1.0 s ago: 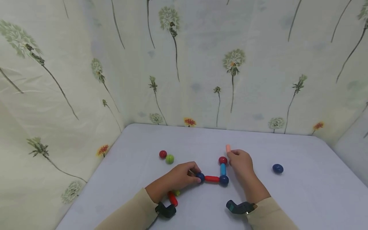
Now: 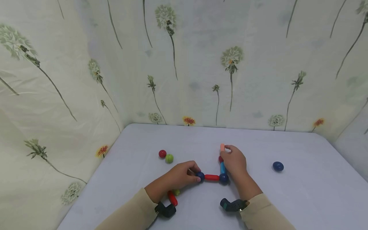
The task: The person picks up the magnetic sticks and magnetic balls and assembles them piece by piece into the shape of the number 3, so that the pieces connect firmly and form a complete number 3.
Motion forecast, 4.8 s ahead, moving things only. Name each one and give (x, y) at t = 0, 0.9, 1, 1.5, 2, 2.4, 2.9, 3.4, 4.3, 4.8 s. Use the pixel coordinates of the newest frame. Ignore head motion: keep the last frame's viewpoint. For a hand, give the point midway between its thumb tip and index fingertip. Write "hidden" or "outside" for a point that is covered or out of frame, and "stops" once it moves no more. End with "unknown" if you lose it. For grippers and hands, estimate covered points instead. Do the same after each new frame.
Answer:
dark blue magnetic ball: (278, 166) (278, 166) (278, 166) (278, 166) (278, 166) (278, 166) (278, 166) (278, 164) (257, 157) (246, 152)
right hand: (229, 147) (231, 148) (231, 149) (232, 150) (248, 148) (265, 152) (279, 160) (279, 163) (259, 155) (247, 149)

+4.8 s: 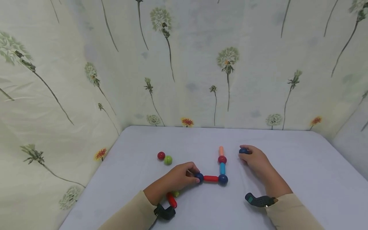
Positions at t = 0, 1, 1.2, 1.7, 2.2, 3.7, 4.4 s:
dark blue magnetic ball: (244, 152) (225, 144) (224, 144) stops
left hand: (206, 175) (205, 175) (205, 175) (205, 175) (205, 175) (186, 176) (176, 186)
right hand: (245, 149) (231, 141) (229, 141) (229, 142) stops

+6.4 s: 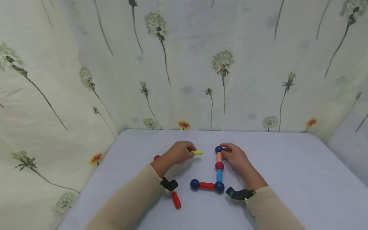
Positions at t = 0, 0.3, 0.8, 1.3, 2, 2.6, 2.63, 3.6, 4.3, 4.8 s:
lime green magnetic stick: (197, 153) (200, 150) (206, 147) (210, 149) stops
left hand: (202, 152) (205, 150) (211, 147) (213, 147) (205, 150) (181, 161) (180, 160) (167, 158) stops

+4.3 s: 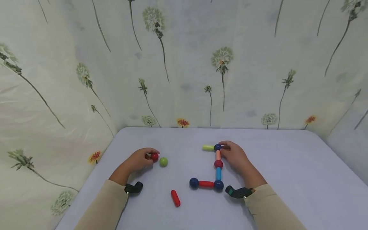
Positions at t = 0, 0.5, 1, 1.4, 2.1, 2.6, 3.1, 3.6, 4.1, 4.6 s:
red magnetic ball: (154, 157) (155, 156) (155, 155) (156, 153) (171, 148) (183, 147) (194, 147) (199, 147) stops
left hand: (164, 157) (164, 156) (164, 155) (165, 153) (179, 148) (191, 147) (202, 147) stops

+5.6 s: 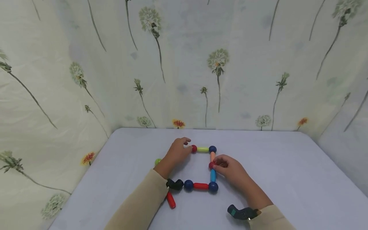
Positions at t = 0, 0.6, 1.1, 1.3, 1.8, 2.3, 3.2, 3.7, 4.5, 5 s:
red magnetic stick: (171, 200) (171, 200) (171, 200) (171, 200) (171, 199) (173, 199) (179, 184) (182, 170) (197, 162) (201, 163)
left hand: (199, 143) (203, 159) (188, 188) (184, 195) (180, 197) (179, 197) (185, 183) (189, 170) (203, 163) (205, 161)

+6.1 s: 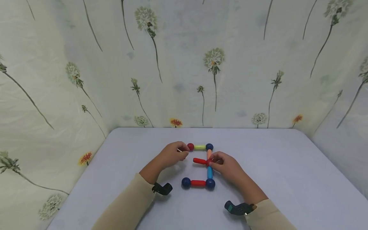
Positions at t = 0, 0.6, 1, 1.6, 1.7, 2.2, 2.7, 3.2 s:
lime green magnetic ball: (156, 162) (156, 162) (156, 162) (152, 164) (153, 165) (156, 164) (162, 163) (174, 164)
left hand: (195, 151) (176, 147) (166, 149) (162, 160) (163, 162) (165, 162) (171, 161) (183, 161)

